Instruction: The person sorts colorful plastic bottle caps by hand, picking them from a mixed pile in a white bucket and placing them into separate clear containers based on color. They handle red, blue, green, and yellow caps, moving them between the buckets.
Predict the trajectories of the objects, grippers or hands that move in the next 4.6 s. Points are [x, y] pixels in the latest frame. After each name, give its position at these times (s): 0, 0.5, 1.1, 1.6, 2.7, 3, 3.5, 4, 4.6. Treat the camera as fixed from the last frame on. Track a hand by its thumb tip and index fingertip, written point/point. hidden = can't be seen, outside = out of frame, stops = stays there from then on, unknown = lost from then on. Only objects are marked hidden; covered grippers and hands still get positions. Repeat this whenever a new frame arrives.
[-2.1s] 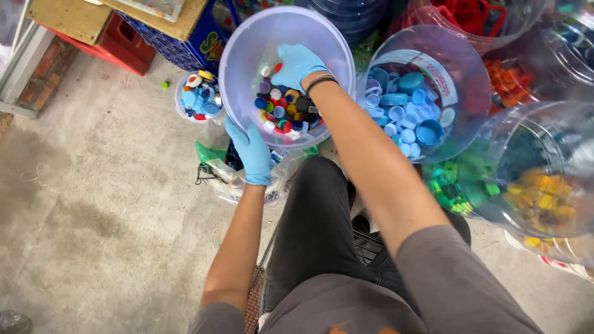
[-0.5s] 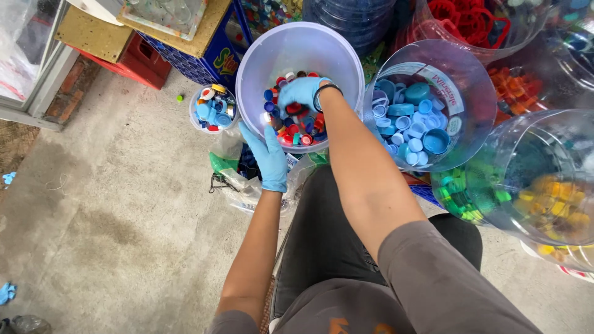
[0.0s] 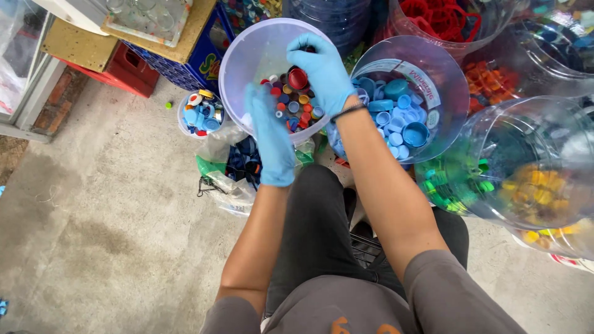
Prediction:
orange-red bottle cap: hidden hidden [307, 59] [301, 50] [299, 63] [368, 87] [586, 48] hidden hidden
large black cap: hidden hidden [254, 101] [253, 102] [249, 104] [258, 105] [285, 106] [300, 105] [291, 110]
brown bottle cap: hidden hidden [246, 89] [245, 90] [241, 90] [251, 89] [285, 89] [300, 88] [290, 94]
white bottle cap: hidden hidden [248, 74] [249, 76] [247, 76] [260, 76] [293, 76] [302, 71] [292, 81]
teal-blue bottle cap: hidden hidden [264, 85] [264, 89] [260, 89] [271, 91] [300, 96] [318, 95] [314, 98]
green bottle cap: hidden hidden [261, 75] [260, 79] [257, 80] [269, 81] [300, 85] [317, 84] [306, 91]
red bottle cap: hidden hidden hidden hidden hidden hidden [301, 79] [315, 76] [304, 83]
left hand: [259, 98]/[255, 82] [268, 79]/[280, 62] [231, 82]/[236, 66] [230, 82]/[237, 66] [229, 82]/[235, 67] [238, 83]/[251, 65] [275, 82]/[283, 65] [288, 77]/[306, 61] [272, 85]/[290, 69]
right hand: [288, 58]/[287, 53] [284, 101]/[270, 64] [299, 41]/[288, 35] [312, 39]/[303, 26] [291, 72]/[293, 46] [354, 97]/[366, 69] [572, 51]/[588, 44] [497, 28]/[494, 12] [314, 108]/[314, 101]

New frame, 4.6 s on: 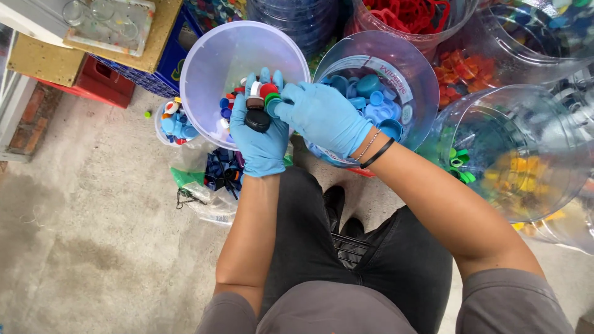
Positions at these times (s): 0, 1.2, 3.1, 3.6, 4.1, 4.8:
large black cap: [257, 120] [320, 126] [334, 142] [330, 150] [324, 157] [344, 155]
brown bottle cap: [254, 103] [325, 108] [340, 126] [338, 134] [335, 141] [354, 141]
white bottle cap: [255, 89] [327, 95] [344, 112] [345, 121] [346, 130] hidden
green bottle cap: [271, 98] [366, 110] hidden hidden hidden hidden
red bottle cap: [268, 91] [342, 99] hidden hidden hidden hidden
left hand: [234, 95]/[253, 76] [309, 97]/[328, 86] [332, 111]/[357, 96] [329, 123]/[336, 120] [324, 128]/[333, 123] [350, 132]/[369, 107]
right hand: [276, 118]/[275, 111] [359, 115]/[362, 98] [411, 22]/[421, 20] [353, 135]/[334, 123] [355, 139]/[338, 124] unknown

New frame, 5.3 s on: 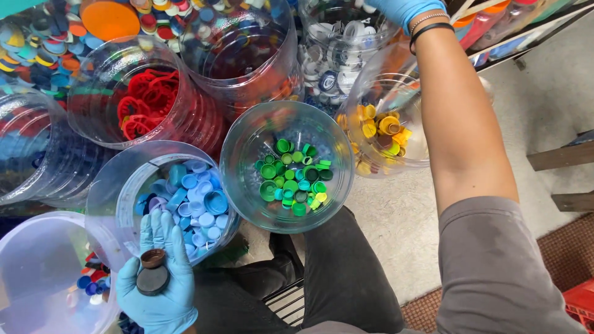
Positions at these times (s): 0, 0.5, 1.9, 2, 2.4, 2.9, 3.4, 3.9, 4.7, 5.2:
large black cap: [152, 279] [173, 270] outside hidden hidden hidden hidden hidden hidden hidden
brown bottle cap: [153, 258] [173, 250] hidden hidden hidden hidden hidden hidden hidden hidden
left hand: [132, 263]/[146, 220] [147, 247]/[165, 208] outside/[8, 314] outside/[12, 303] outside outside outside [47, 332]/outside outside outside

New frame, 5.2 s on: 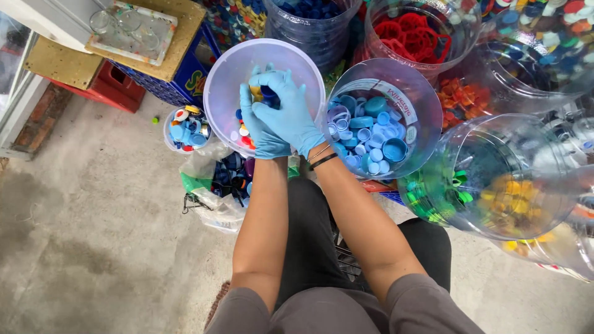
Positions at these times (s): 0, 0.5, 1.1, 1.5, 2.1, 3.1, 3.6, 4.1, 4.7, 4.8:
dark blue bottle cap: [267, 91] [264, 97] [273, 90] [326, 42] hidden hidden hidden hidden hidden hidden
blue bottle cap: hidden [253, 111] [251, 114] [244, 114] [245, 105] [252, 97] [258, 94] hidden hidden hidden
gold bottle cap: hidden hidden [279, 123] [276, 122] [275, 116] [283, 109] [288, 114] [283, 107] [297, 108] [306, 112]
light blue bottle cap: hidden hidden [265, 98] [261, 96] [259, 87] [268, 81] [267, 79] [266, 78] [277, 83] [287, 88]
lime green bottle cap: hidden hidden [257, 92] [250, 92] [251, 82] [260, 75] [259, 74] [259, 74] [271, 78] [281, 81]
large gold cap: hidden hidden hidden [255, 86] [256, 76] [265, 69] [265, 69] [265, 69] [277, 72] [288, 76]
red bottle cap: hidden hidden [265, 115] [259, 115] [258, 106] [266, 100] [266, 98] [266, 97] [277, 103] [286, 108]
teal-blue bottle cap: hidden hidden [271, 118] [266, 118] [266, 111] [274, 103] [273, 102] [273, 101] [285, 106] [292, 111]
dark brown bottle cap: hidden hidden hidden hidden hidden hidden hidden [280, 83] [291, 88] [302, 93]
left hand: [244, 74]/[262, 71] [243, 80]/[260, 81] [246, 100]/[257, 96] [238, 98]/[243, 82] [239, 88]/[245, 70] [248, 80]/[255, 62] [257, 86]/[262, 74] [246, 77]/[262, 64] [250, 86]/[263, 79] [257, 88]/[268, 78]
right hand: [259, 101]/[254, 82] [257, 104]/[257, 84] [273, 88]/[265, 88] [324, 45]/[315, 32] [296, 17]/[292, 16] [314, 4]/[329, 5] [261, 98]/[262, 86] unknown

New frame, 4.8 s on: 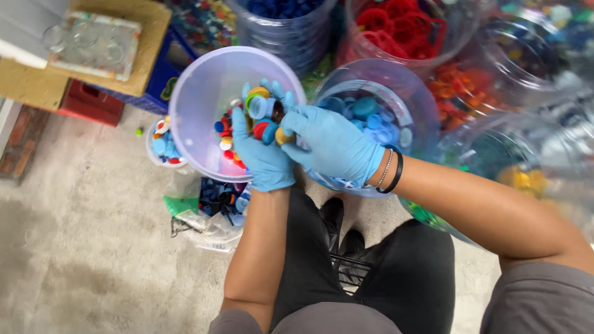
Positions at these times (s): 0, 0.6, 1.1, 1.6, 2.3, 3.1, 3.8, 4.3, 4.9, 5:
gold bottle cap: [284, 135] [538, 177] outside hidden hidden hidden hidden hidden hidden hidden
light blue bottle cap: [260, 108] [310, 152] [389, 179] [421, 194] [402, 209] [393, 139] hidden hidden hidden hidden
lime green bottle cap: [251, 101] [311, 143] [393, 169] [422, 184] [388, 194] [292, 173] [283, 177] [293, 184] [502, 173] [501, 181]
large gold cap: [259, 94] [321, 138] [401, 164] [433, 180] [395, 185] [297, 165] [287, 169] [319, 173] [356, 178] [364, 180]
small gold cap: hidden hidden hidden [402, 199] [370, 203] [277, 188] [270, 194] [283, 195] [334, 193] [341, 196]
yellow bottle cap: hidden hidden hidden hidden [390, 209] [300, 189] [290, 193] [318, 197] [351, 200] [358, 201]
red bottle cap: [261, 131] [306, 175] [378, 201] [406, 217] [377, 221] [289, 203] [281, 207] [293, 210] [339, 212] [345, 213]
teal-blue bottle cap: [269, 134] [313, 181] [383, 209] [411, 225] [384, 227] [298, 205] [290, 209] [302, 214] [347, 217] [353, 219]
dark brown bottle cap: [278, 111] [328, 161] [402, 191] [434, 208] [376, 200] [315, 192] [306, 196] [334, 201] [366, 207] [372, 209]
left hand: [225, 112]/[236, 100] [296, 147]/[308, 127] [379, 169]/[401, 154] [406, 179]/[433, 170] [365, 175]/[392, 180] [266, 174]/[291, 152] [257, 174]/[280, 156] [270, 177]/[292, 172] [332, 177]/[354, 161] [343, 178]/[367, 165]
right hand: [285, 149]/[286, 131] [528, 184]/[554, 185] outside [499, 251]/[508, 226] [396, 216]/[401, 212] [384, 148]/[391, 142] [328, 167]/[321, 148] [296, 184]/[290, 171] [505, 171]/[505, 167] [503, 177]/[509, 171]

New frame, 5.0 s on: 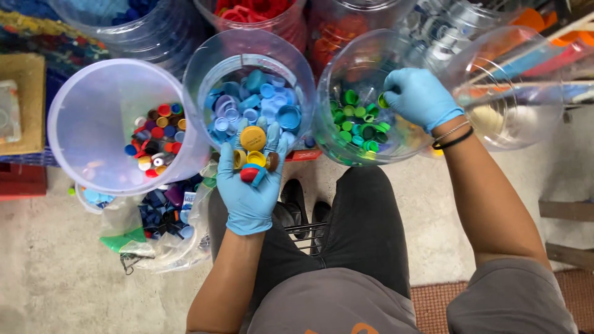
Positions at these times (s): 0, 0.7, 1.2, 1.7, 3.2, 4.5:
large gold cap: [253, 138] [267, 147] [263, 140] [322, 133] hidden hidden
small gold cap: [239, 160] [253, 161] [243, 167] [256, 167] hidden hidden
yellow bottle cap: [256, 159] [270, 163] [259, 168] [271, 171] [361, 190] [386, 181]
red bottle cap: [249, 173] [262, 178] [253, 182] [262, 184] [349, 195] [367, 191]
teal-blue bottle cap: [258, 176] [272, 180] [262, 186] [272, 187] [355, 204] [376, 204]
dark brown bottle cap: [272, 161] [286, 167] [275, 173] [286, 175] hidden [392, 201]
left hand: [232, 143]/[251, 124] [231, 145]/[252, 135] [223, 147]/[247, 146] [243, 151]/[269, 137] [350, 161]/[364, 181] [360, 153]/[385, 156]
right hand: [384, 95]/[387, 89] [278, 147]/[258, 141] [270, 149]/[248, 129] [329, 138]/[311, 116] [366, 179]/[355, 157] [387, 183]/[382, 170]

